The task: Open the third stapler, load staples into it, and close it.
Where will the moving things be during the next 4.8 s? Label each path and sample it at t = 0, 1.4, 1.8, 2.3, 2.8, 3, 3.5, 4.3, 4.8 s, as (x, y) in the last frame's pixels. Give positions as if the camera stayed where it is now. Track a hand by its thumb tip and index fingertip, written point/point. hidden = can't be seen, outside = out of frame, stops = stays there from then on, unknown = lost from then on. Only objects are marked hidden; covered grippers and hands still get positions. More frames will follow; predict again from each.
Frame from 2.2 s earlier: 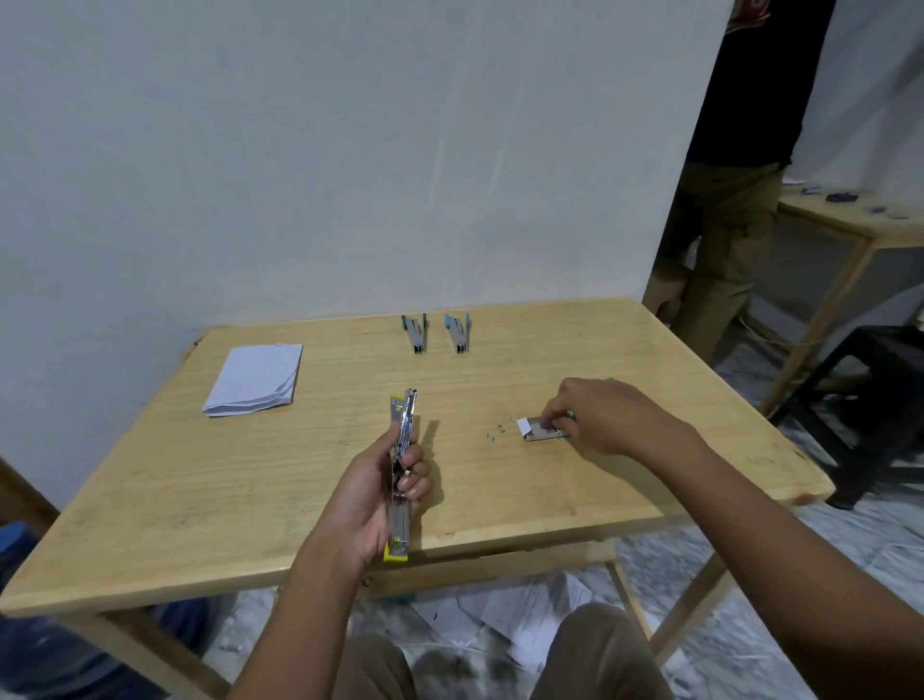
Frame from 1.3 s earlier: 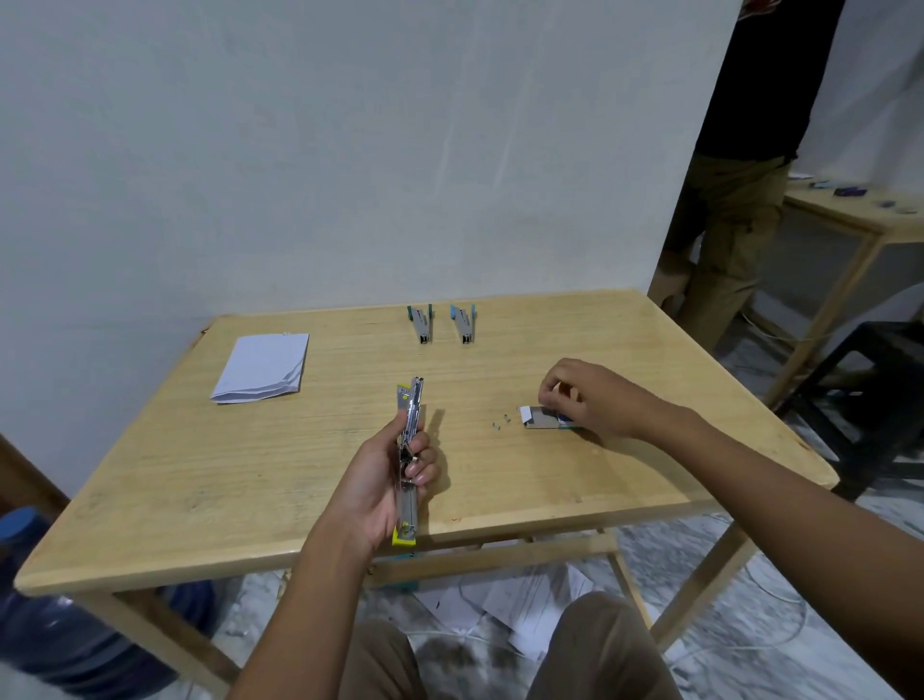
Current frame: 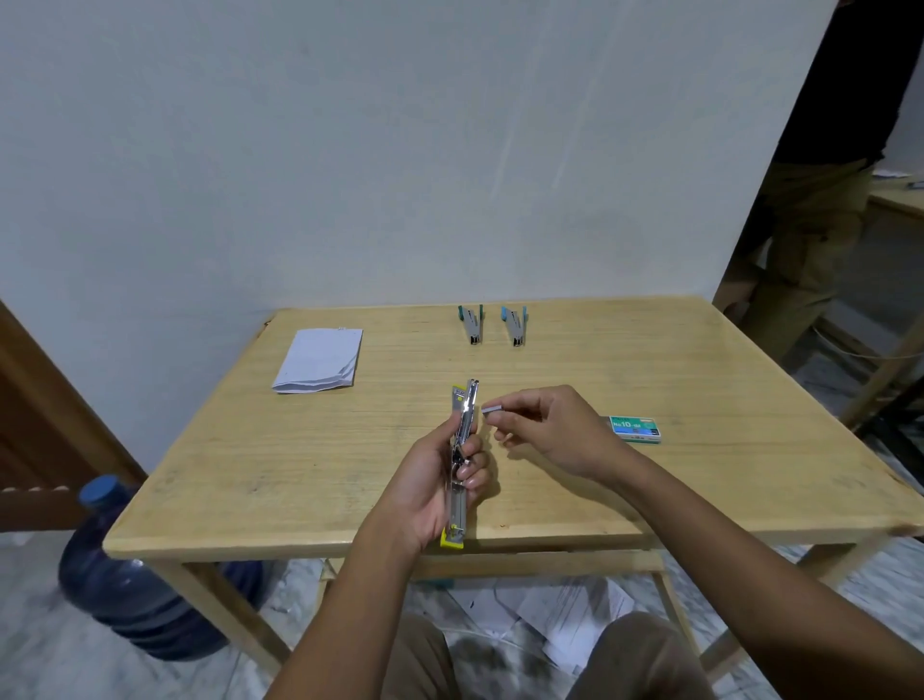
left hand: (468, 407)/(468, 450) (470, 412)/(475, 433) (465, 410)/(467, 447) (461, 414)/(482, 435) (462, 415)/(472, 436) (459, 415)/(473, 437) (447, 411)/(469, 431) (455, 418)/(482, 427) (445, 419)/(462, 427)
right hand: (492, 419)/(480, 411) (474, 399)/(468, 409) (466, 406)/(462, 405) (467, 434)/(459, 438) (471, 409)/(471, 395) (467, 420)/(463, 411) (467, 430)/(462, 423) (454, 415)/(449, 409) (455, 532)/(445, 492)

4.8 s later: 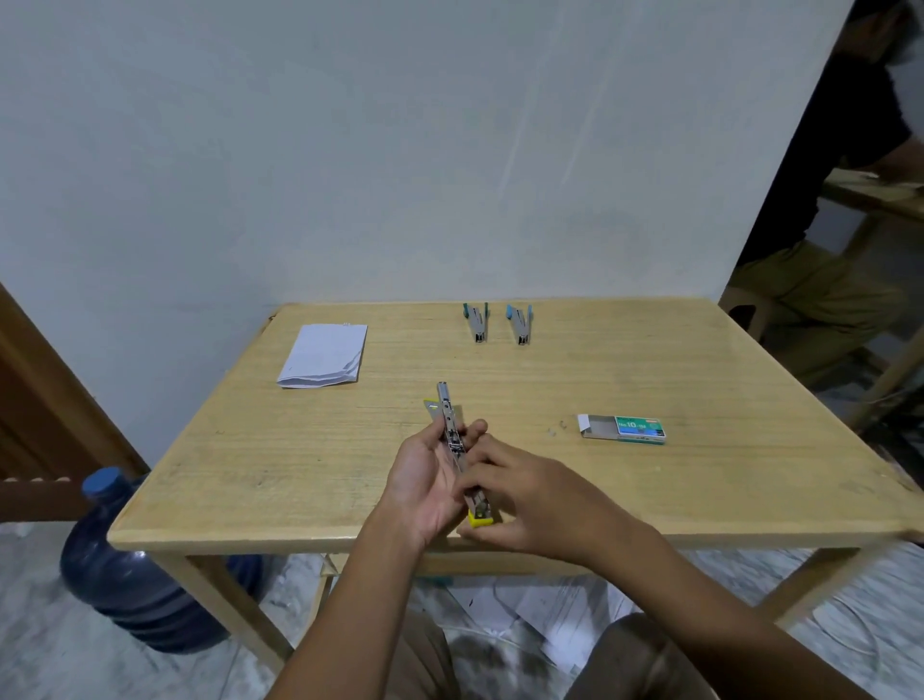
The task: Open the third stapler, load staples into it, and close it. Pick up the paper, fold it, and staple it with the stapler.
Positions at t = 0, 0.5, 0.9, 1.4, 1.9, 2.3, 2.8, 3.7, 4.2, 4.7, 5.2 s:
yellow and silver stapler: (458, 449) (490, 422) (495, 421) (497, 422) (498, 423) (500, 418) (505, 398) (507, 374) (507, 376) (532, 400) (545, 411)
white folded paper: (323, 355) (323, 355) (323, 355) (323, 355) (323, 355) (323, 355) (323, 355) (368, 344) (424, 382) (422, 407) (461, 384)
left hand: (451, 415)/(468, 424) (485, 423)/(511, 432) (491, 423)/(517, 435) (493, 429)/(520, 438) (496, 430)/(523, 440) (497, 425)/(529, 438) (354, 356)/(337, 364) (332, 358)/(344, 354) (395, 387)/(406, 388) (410, 395)/(424, 394) (470, 414)/(474, 411)
right hand: (460, 529)/(451, 489) (502, 382)/(483, 362) (507, 365)/(479, 391) (503, 372)/(481, 397) (503, 370)/(477, 397) (510, 361)/(466, 391) (504, 343)/(469, 369) (470, 360)/(473, 382) (470, 363)/(474, 373) (487, 384)/(492, 386) (504, 395)/(508, 422)

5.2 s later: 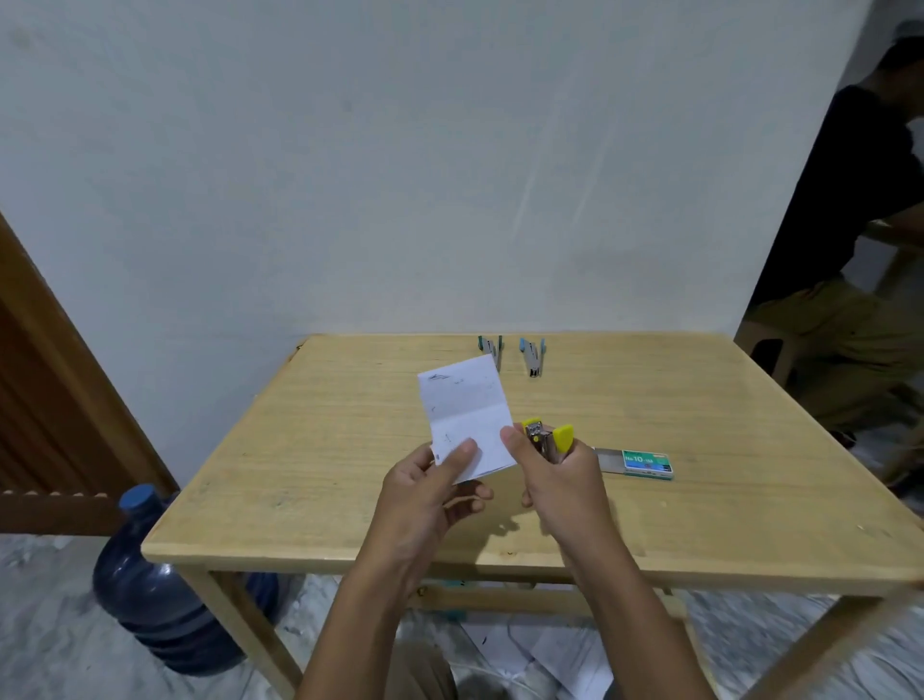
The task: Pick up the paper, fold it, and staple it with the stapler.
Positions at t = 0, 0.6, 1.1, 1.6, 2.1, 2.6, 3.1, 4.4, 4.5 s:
yellow and silver stapler: (547, 443) (547, 458) (523, 504) (518, 499) (525, 502) (524, 504) (522, 440) (453, 363) (455, 366)
white folded paper: (466, 416) (461, 421) (452, 420) (457, 426) (466, 426) (459, 428) (447, 427) (355, 385) (354, 383)
left hand: (474, 444)/(479, 442) (478, 447)/(484, 445) (470, 443)/(474, 442) (476, 452)/(489, 451) (479, 451)/(496, 448) (470, 451)/(485, 454) (449, 447)/(464, 455) (376, 416)/(376, 426) (375, 416)/(375, 428)
right hand: (507, 427)/(512, 454) (506, 442)/(507, 464) (505, 473)/(506, 491) (499, 446)/(489, 472) (499, 457)/(489, 467) (515, 442)/(494, 471) (487, 434)/(489, 446) (448, 372)/(466, 366) (456, 385)/(464, 369)

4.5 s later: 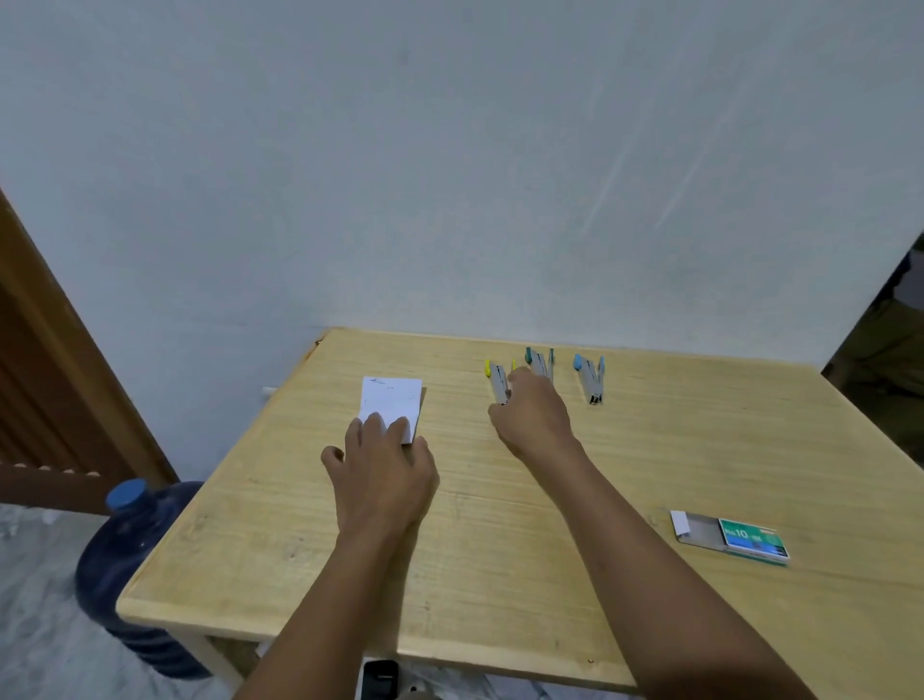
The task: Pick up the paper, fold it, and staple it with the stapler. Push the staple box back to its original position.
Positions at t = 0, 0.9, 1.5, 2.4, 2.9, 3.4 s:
white folded paper: (390, 404) (396, 406) (407, 419) stops
green and blue staple box: (736, 537) (736, 537) (748, 549) (755, 556) (761, 557) (752, 606)
left hand: (409, 442)/(408, 455) (431, 441)/(413, 423) (710, 566)/(684, 531) (697, 521)/(683, 485) (700, 601)/(700, 566) (718, 644)/(713, 580)
right hand: (503, 407)/(511, 387) (699, 481)/(707, 457) (742, 551)/(730, 519) (737, 552)/(725, 517) (743, 554)/(729, 517) (734, 609)/(715, 561)

